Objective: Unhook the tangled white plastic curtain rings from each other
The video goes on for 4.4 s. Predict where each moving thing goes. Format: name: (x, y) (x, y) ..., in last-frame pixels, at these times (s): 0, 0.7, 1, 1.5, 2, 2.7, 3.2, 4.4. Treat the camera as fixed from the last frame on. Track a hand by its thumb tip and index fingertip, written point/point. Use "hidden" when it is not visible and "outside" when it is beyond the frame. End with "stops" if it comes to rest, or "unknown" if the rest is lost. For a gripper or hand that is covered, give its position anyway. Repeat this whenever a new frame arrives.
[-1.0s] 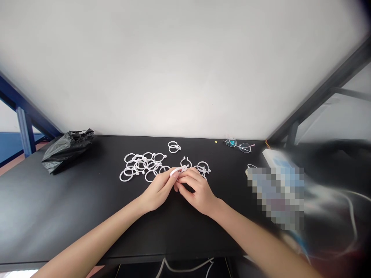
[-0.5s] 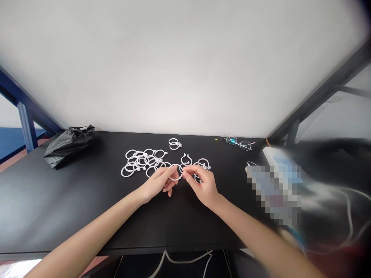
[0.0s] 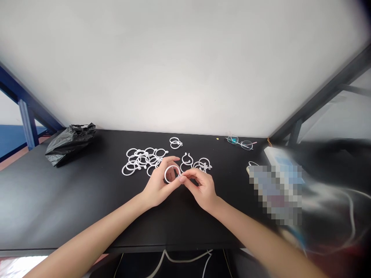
white plastic curtain ring: (174, 141) (174, 141) (174, 141) (174, 141) (174, 141) (192, 157) (199, 154) (177, 166)
white plastic curtain ring: (175, 145) (175, 145) (175, 145) (175, 145) (175, 145) (191, 161) (193, 165) hidden
left hand: (183, 176)/(180, 161) (180, 173)/(176, 176) (181, 172)/(177, 177) (175, 174)/(172, 172) (169, 168)/(160, 174) (171, 165)/(169, 170) (175, 171)/(176, 174) (179, 169)/(175, 172)
right hand: (182, 178)/(181, 178) (181, 179)/(179, 179) (182, 178)/(181, 181) (191, 162)/(190, 163) (175, 151)/(174, 143) (194, 163)/(195, 164) (200, 153)/(202, 157) (188, 166)/(185, 165)

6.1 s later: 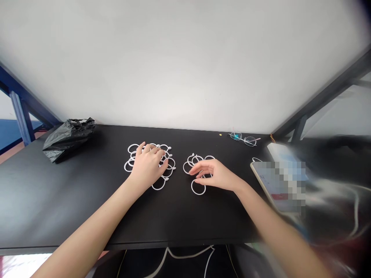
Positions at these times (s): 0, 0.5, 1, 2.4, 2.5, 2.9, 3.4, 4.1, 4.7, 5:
white plastic curtain ring: (198, 186) (195, 185) (187, 175) (173, 168) (171, 165) hidden hidden hidden hidden hidden
white plastic curtain ring: hidden hidden hidden hidden hidden (197, 162) (198, 162) (188, 165) (184, 165) (182, 167)
left hand: (167, 158)/(165, 157) (185, 171)/(185, 167) (191, 181)/(179, 183) (185, 168)/(176, 168) (184, 167)/(175, 164) (177, 167)/(172, 162) (181, 168)/(176, 162) (187, 173)/(190, 163) (183, 168)/(180, 172) (186, 170)/(188, 160)
right hand: (195, 183)/(190, 175) (193, 178)/(191, 179) (191, 167)/(189, 165) (195, 161)/(193, 159) (199, 157)/(199, 156) (194, 165)/(194, 162) (195, 164)/(195, 168) (191, 170)/(192, 171) (192, 166)/(192, 166) (192, 168)/(192, 168)

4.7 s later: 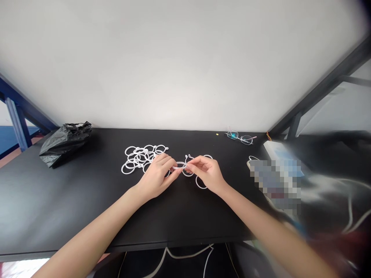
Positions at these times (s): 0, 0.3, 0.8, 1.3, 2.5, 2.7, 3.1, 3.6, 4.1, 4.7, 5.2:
white plastic curtain ring: (180, 165) (178, 167) (177, 166) (177, 168) (168, 162) hidden hidden hidden hidden hidden hidden
white plastic curtain ring: hidden hidden hidden hidden (193, 161) (191, 160) (179, 162) (182, 168) (180, 171) (179, 169) (178, 166)
smartphone in a pale case: (272, 185) (272, 185) (272, 185) (272, 185) (272, 185) (272, 185) (272, 185) (272, 185) (272, 185) (272, 185) (266, 181)
left hand: (180, 168)/(176, 172) (182, 170)/(184, 161) (182, 171)/(181, 163) (181, 171)/(180, 165) (173, 163)/(170, 157) (174, 164)/(173, 157) (182, 166)/(185, 157) (185, 173)/(188, 161) (186, 175)/(188, 168) (184, 171)/(186, 162) (183, 170)/(185, 159)
right hand: (188, 166)/(188, 167) (188, 168)/(188, 168) (188, 169)/(188, 167) (187, 169)/(187, 167) (191, 166)/(190, 170) (192, 163)/(190, 165) (186, 172)/(183, 174) (187, 172)/(186, 163) (188, 169)/(186, 172) (193, 160)/(192, 151) (259, 184)/(269, 173)

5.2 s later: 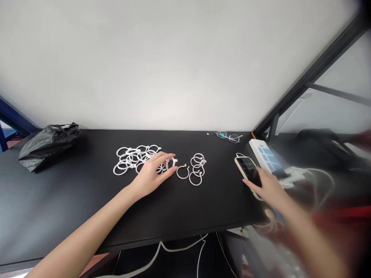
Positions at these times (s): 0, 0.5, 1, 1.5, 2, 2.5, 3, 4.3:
right hand: (245, 178)/(253, 167) (246, 176)/(255, 166) (268, 188)/(267, 181) (263, 188)/(263, 180) (264, 188)/(263, 180) (263, 188)/(263, 180) (263, 189)/(259, 180) (268, 186)/(265, 179)

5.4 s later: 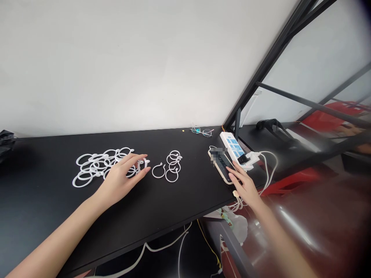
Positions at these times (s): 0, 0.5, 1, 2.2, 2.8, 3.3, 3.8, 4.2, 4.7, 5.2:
white plastic curtain ring: (142, 164) (142, 164) (108, 154) hidden hidden hidden hidden hidden hidden hidden
white plastic curtain ring: (158, 171) (158, 171) (158, 171) (141, 176) (134, 168) hidden hidden hidden hidden hidden
white plastic curtain ring: hidden hidden hidden hidden hidden (168, 159) (167, 162) (156, 168) (152, 163) (142, 161)
white plastic curtain ring: hidden hidden hidden hidden hidden (168, 167) (168, 167) (157, 181) (154, 172) (152, 163)
left hand: (147, 168)/(148, 157) (147, 168)/(148, 158) (118, 155)/(116, 148) (145, 171)/(146, 174) (145, 167)/(139, 166) (139, 165)/(135, 157) (139, 164)/(142, 160) (156, 178)/(156, 167) (149, 169)/(149, 169) (144, 166)/(140, 173)
right hand: (231, 175)/(226, 168) (234, 171)/(230, 165) (176, 160)/(171, 156) (150, 175)/(151, 173) (160, 157)/(158, 152) (174, 151)/(172, 150) (167, 157)/(167, 158) (156, 163)/(154, 166) (154, 170)/(152, 157) (155, 166)/(155, 154)

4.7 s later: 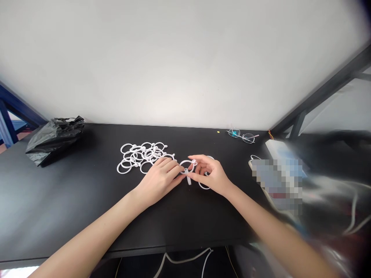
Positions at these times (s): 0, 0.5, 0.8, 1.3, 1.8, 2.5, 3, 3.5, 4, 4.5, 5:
white plastic curtain ring: (186, 167) (176, 162) (173, 166) (177, 170) (178, 173) (176, 174) (170, 165) hidden hidden hidden hidden
white plastic curtain ring: (189, 178) (187, 167) (191, 162) (191, 172) (190, 172) (190, 172) (190, 172) (192, 173) (181, 173) (178, 175) (174, 183)
left hand: (184, 173)/(183, 173) (179, 169)/(174, 175) (177, 168)/(169, 179) (185, 174)/(170, 176) (188, 180)/(174, 177) (183, 175)/(182, 174) (178, 170)/(173, 160) (177, 168)/(178, 158) (187, 177)/(188, 167) (186, 177)/(184, 171) (183, 175)/(180, 185)
right hand: (188, 175)/(187, 160) (190, 171)/(190, 157) (195, 163)/(196, 163) (194, 166)/(190, 165) (189, 174)/(185, 172) (188, 178)/(188, 176) (189, 181)/(184, 172) (188, 175)/(184, 174) (189, 174)/(186, 168) (189, 175)/(195, 184) (183, 189)/(194, 197)

